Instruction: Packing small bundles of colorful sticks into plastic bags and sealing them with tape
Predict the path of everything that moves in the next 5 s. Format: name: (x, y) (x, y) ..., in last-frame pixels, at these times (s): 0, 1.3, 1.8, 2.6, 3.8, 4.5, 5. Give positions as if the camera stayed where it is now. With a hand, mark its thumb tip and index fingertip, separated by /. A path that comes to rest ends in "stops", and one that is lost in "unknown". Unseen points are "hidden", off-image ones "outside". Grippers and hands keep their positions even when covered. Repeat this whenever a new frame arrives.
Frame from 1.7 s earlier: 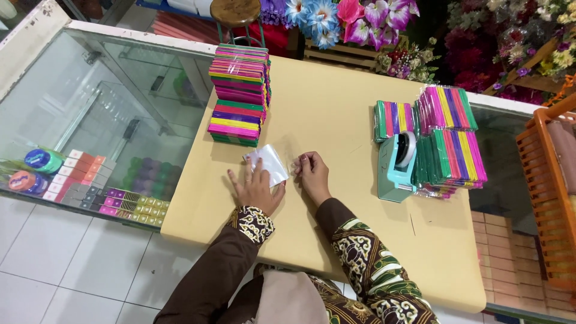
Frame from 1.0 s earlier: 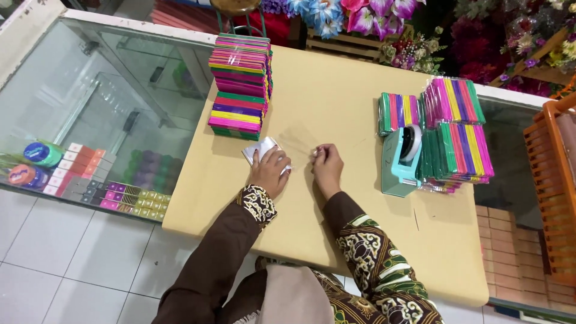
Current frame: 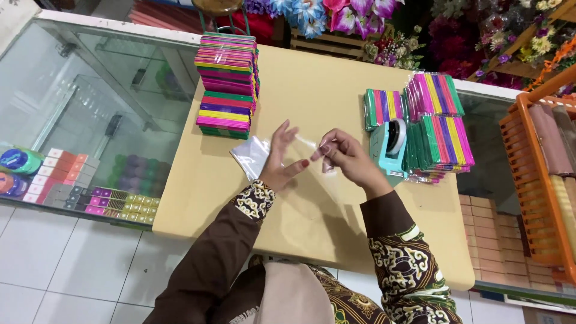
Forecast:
clear plastic bag: (322, 171) (303, 192) (289, 193) (277, 204) (266, 206) (296, 197) (298, 202)
bundle of colorful sticks: (225, 110) (225, 110) (225, 110) (225, 110) (282, 122) (328, 125) (329, 132)
left hand: (308, 163)/(286, 122) (288, 160)/(282, 162) (274, 148)/(278, 161) (272, 164)/(273, 164) (259, 169)/(258, 167) (301, 169)/(296, 159) (302, 168)/(299, 159)
right hand: (323, 147)/(323, 144) (308, 155)/(303, 154) (293, 154)/(293, 160) (293, 155)/(287, 159) (300, 134)/(311, 131) (356, 130)/(360, 133) (356, 136)/(361, 140)

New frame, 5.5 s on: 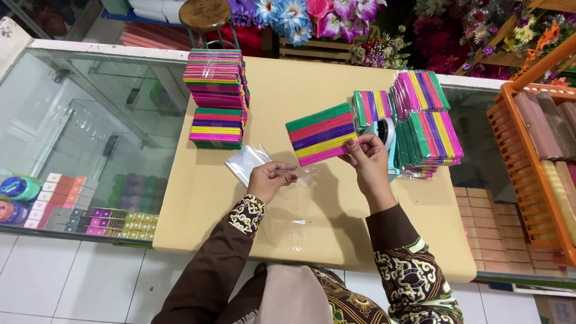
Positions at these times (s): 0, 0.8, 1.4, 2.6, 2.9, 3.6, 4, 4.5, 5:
clear plastic bag: (296, 209) (284, 203) (279, 203) (275, 202) (270, 201) (270, 204) (275, 204) stops
bundle of colorful sticks: (322, 134) (311, 150) (313, 149) (308, 155) (306, 155) (305, 153) (311, 150) stops
left hand: (297, 176)/(293, 167) (287, 163)/(285, 164) (287, 169)/(284, 162) (285, 172)/(281, 164) (289, 170)/(286, 162) (298, 181)/(292, 173) (297, 183)/(290, 176) (299, 182)/(292, 171) (303, 174)/(297, 166)
right hand: (349, 138)/(354, 142) (337, 151)/(338, 130) (338, 150)/(339, 130) (334, 152)/(335, 134) (330, 147)/(325, 129) (329, 144)/(326, 128) (336, 141)/(333, 126) stops

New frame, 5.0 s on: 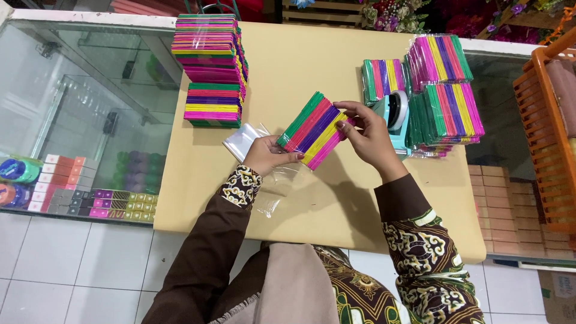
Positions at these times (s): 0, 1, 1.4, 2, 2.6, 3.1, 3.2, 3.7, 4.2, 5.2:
clear plastic bag: (278, 187) (286, 191) (286, 191) (287, 199) (284, 193) (286, 188) (282, 188) (286, 189) (292, 190) (310, 148)
bundle of colorful sticks: (313, 131) (305, 146) (307, 143) (305, 138) (293, 132) (292, 132) (288, 132) (296, 135) (297, 155) (309, 159)
left hand: (306, 157)/(299, 147) (308, 162)/(299, 154) (308, 162)/(297, 156) (307, 155)/(298, 150) (298, 149)/(289, 143) (296, 148)/(287, 143) (293, 148)/(284, 143) (300, 153)/(290, 145) (304, 153)/(294, 140) (301, 127)/(298, 120)
right hand: (340, 120)/(337, 102) (323, 131)/(317, 114) (328, 130)/(323, 111) (307, 148)/(333, 124) (337, 129)/(337, 125) (317, 134)/(322, 141) (331, 129)/(333, 137) (327, 122)/(323, 96) (314, 142)/(309, 122) (336, 136)/(343, 133)

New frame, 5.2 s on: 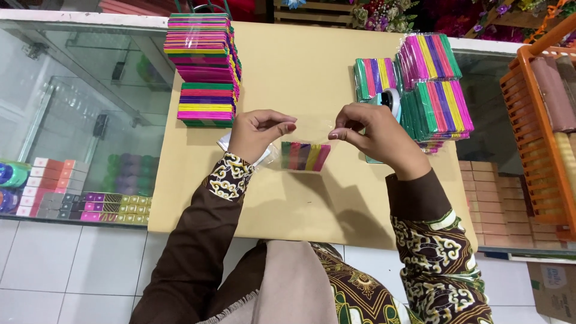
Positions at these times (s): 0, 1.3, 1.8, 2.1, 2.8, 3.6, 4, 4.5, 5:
bundle of colorful sticks: (305, 157) (309, 137) (310, 136) (310, 134) (311, 136) (311, 137) (311, 137) (311, 144) (316, 144)
left hand: (296, 125)/(294, 118) (297, 186)/(294, 167) (294, 177)/(296, 169) (300, 174)/(299, 170) (300, 172)/(298, 172) (311, 177)/(309, 169) (312, 176)/(309, 168) (303, 168)/(304, 166) (296, 169)/(293, 166)
right hand: (331, 133)/(338, 130) (317, 192)/(317, 169) (325, 179)/(323, 177) (330, 175)/(328, 174) (332, 170)/(330, 168) (327, 169)/(332, 155) (325, 170)/(327, 170) (330, 171)/(330, 168) (335, 165)/(332, 165)

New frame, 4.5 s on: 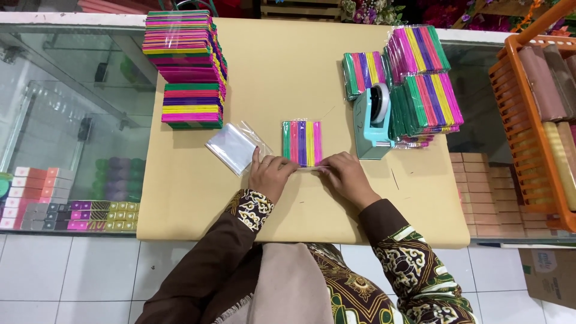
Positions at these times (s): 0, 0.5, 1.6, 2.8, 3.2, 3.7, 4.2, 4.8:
clear plastic bag: (301, 145) (306, 144) (308, 135) (302, 148) (303, 147) (304, 149) stops
left hand: (294, 168)/(296, 166) (287, 169)/(284, 166) (319, 177)/(313, 155) (305, 191)/(296, 175) (306, 191)/(297, 174) (305, 191)/(298, 170) (305, 189)/(292, 168) (306, 183)/(295, 159)
right hand: (322, 170)/(321, 166) (327, 163)/(324, 164) (326, 150)/(324, 146) (289, 158)/(293, 151) (290, 156)/(290, 150) (293, 159)/(291, 151) (295, 154)/(296, 154) (299, 152)/(303, 148)

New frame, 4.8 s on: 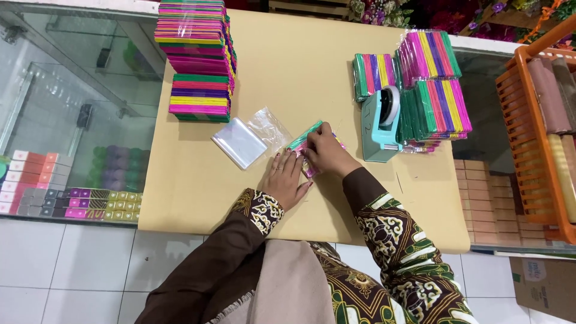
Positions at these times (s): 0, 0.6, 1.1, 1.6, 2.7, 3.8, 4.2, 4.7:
left hand: (311, 182)/(301, 157) (302, 171)/(306, 155) (305, 166)/(307, 153) (309, 166)/(306, 151) (310, 166)/(303, 155) (316, 181)/(309, 160) (318, 189)/(310, 160) (320, 194)/(310, 155)
right hand: (305, 150)/(310, 146) (319, 163)/(321, 159) (315, 163)/(310, 160) (321, 158)/(321, 153) (315, 159)/(314, 156) (317, 153)/(320, 141) (318, 151)/(314, 146) (372, 144)/(373, 137)

